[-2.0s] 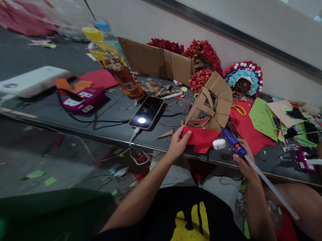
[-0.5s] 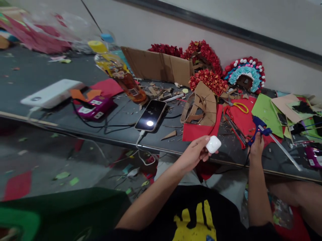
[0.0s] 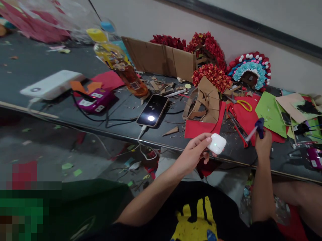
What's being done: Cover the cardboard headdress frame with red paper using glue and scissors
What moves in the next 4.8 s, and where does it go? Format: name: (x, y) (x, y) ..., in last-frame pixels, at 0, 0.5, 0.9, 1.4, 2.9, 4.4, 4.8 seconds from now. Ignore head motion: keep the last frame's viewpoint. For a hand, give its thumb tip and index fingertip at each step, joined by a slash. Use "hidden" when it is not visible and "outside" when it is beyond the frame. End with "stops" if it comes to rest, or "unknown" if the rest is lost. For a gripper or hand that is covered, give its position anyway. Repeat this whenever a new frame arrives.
left hand: (214, 137)/(219, 138) (219, 144)/(221, 142) (217, 145)/(218, 142) (214, 143)/(217, 140) (212, 142)/(216, 138) (214, 150)/(215, 141) (209, 151)/(214, 144)
right hand: (255, 130)/(259, 129) (233, 147)/(233, 141) (229, 149)/(224, 146) (236, 147)/(232, 150) (228, 146)/(225, 140) (217, 149)/(219, 139) (215, 152)/(216, 149)

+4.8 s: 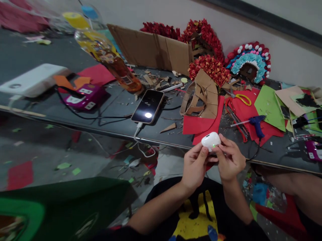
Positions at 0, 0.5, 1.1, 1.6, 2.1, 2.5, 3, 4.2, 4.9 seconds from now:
white earbuds case: (211, 141) (213, 146) (213, 143) (214, 142) (212, 144) (215, 146) (216, 145) (218, 147) (218, 149)
left hand: (209, 147)/(214, 139) (209, 154)/(214, 144) (209, 150)/(215, 140) (208, 150)/(213, 138) (207, 151)/(212, 141) (210, 153)/(214, 144) (213, 148)/(218, 141) (212, 151)/(219, 143) (213, 154)/(219, 143)
right hand: (215, 148)/(216, 145) (218, 151)/(220, 150) (222, 150)/(219, 151) (223, 148)/(220, 146) (223, 149)/(218, 144) (219, 145)/(219, 136) (230, 139)/(222, 138) (231, 147)/(231, 144) (226, 148)/(223, 150)

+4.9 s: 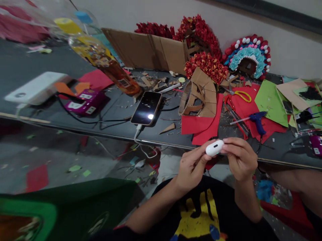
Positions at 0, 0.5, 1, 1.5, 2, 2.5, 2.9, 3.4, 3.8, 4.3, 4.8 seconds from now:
cardboard headdress frame: (199, 100) (199, 100) (199, 100) (199, 100) (197, 99) (193, 102) stops
blue hot glue gun: (258, 119) (258, 119) (258, 119) (258, 119) (267, 119) (277, 120) (274, 126) (295, 130) outside (312, 137) (267, 148)
white earbuds case: (215, 148) (212, 144) (139, 105) (123, 101) stops
large red paper sheet: (249, 109) (249, 109) (249, 109) (249, 109) (249, 109) (249, 109) (249, 109) (256, 121) (263, 120) (255, 121) (255, 121)
left hand: (211, 154)/(217, 142) (209, 151)/(215, 141) (144, 108)/(138, 103) (147, 104)/(143, 101) (189, 113)/(189, 114) (183, 118)/(177, 112) (240, 118)/(250, 111) (243, 123)/(244, 123) (250, 119)/(251, 118) (235, 138)/(242, 133) (177, 114)/(174, 109)
right hand: (224, 147)/(220, 149) (222, 146)/(215, 148) (238, 142)/(238, 143) (256, 124)/(262, 124) (264, 123)/(264, 121) (275, 125)/(272, 123) (272, 131)/(268, 128) (296, 136)/(283, 137) outside/(301, 126) (310, 143)/(293, 134) (264, 154)/(254, 150)

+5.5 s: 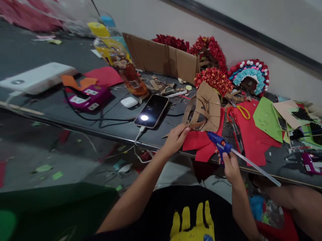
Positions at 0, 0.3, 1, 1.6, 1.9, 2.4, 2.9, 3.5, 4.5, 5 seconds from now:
blue hot glue gun: (220, 144) (222, 142) (227, 138) (225, 141) (230, 140) (229, 142) (231, 142) (234, 146) (231, 144) (223, 147)

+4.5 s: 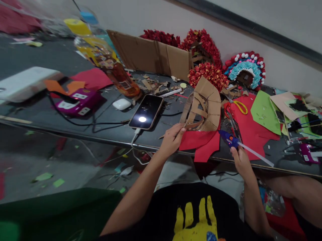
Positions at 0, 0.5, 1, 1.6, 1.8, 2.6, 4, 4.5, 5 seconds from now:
cardboard headdress frame: (202, 111) (202, 111) (202, 111) (201, 111) (201, 111) (185, 105) (187, 107) (197, 108) (196, 107)
blue hot glue gun: (229, 140) (221, 144) (231, 139) (223, 133) (227, 135) (266, 119) stops
curved red paper cutout: (209, 147) (209, 147) (209, 147) (209, 147) (209, 147) (209, 147) (239, 145) (222, 126) (213, 121)
left hand: (185, 128)/(190, 130) (185, 128)/(190, 131) (185, 128)/(190, 131) (185, 128)/(189, 132) (185, 128)/(190, 132) (169, 121)/(174, 122) (170, 122)/(175, 124) (178, 125)/(185, 127) (179, 126)/(186, 128)
right hand: (232, 148)/(229, 149) (224, 152)/(219, 150) (234, 147)/(230, 147) (226, 140)/(220, 140) (230, 143)/(225, 143) (267, 121)/(269, 122) (244, 146)/(244, 150) (226, 130)/(225, 131) (222, 122)/(221, 124)

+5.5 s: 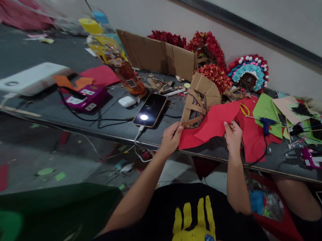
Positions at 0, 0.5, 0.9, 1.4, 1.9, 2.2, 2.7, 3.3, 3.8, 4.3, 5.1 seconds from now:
blue hot glue gun: (267, 123) (267, 123) (267, 123) (267, 123) (267, 123) (267, 123) (267, 123) (267, 123) (267, 123) (265, 124) (282, 133)
light green paper sheet: (267, 112) (267, 112) (267, 112) (267, 112) (267, 112) (267, 112) (267, 112) (267, 112) (267, 112) (267, 112) (286, 109)
left hand: (183, 126)/(189, 129) (183, 126)/(189, 129) (183, 126)/(189, 128) (183, 126)/(189, 128) (183, 126)/(188, 128) (182, 124)/(187, 128) (181, 124)/(185, 128) (181, 124)/(183, 128) (179, 124)/(181, 127) stops
right hand: (225, 122)/(224, 123) (226, 119)/(227, 123) (227, 118)/(229, 124) (226, 118)/(227, 122) (211, 128)/(213, 117) (198, 140)/(203, 122) (192, 151)/(196, 131) (199, 143)/(204, 123) (262, 128)/(261, 129) (263, 133)/(266, 133) (279, 136)/(274, 138)

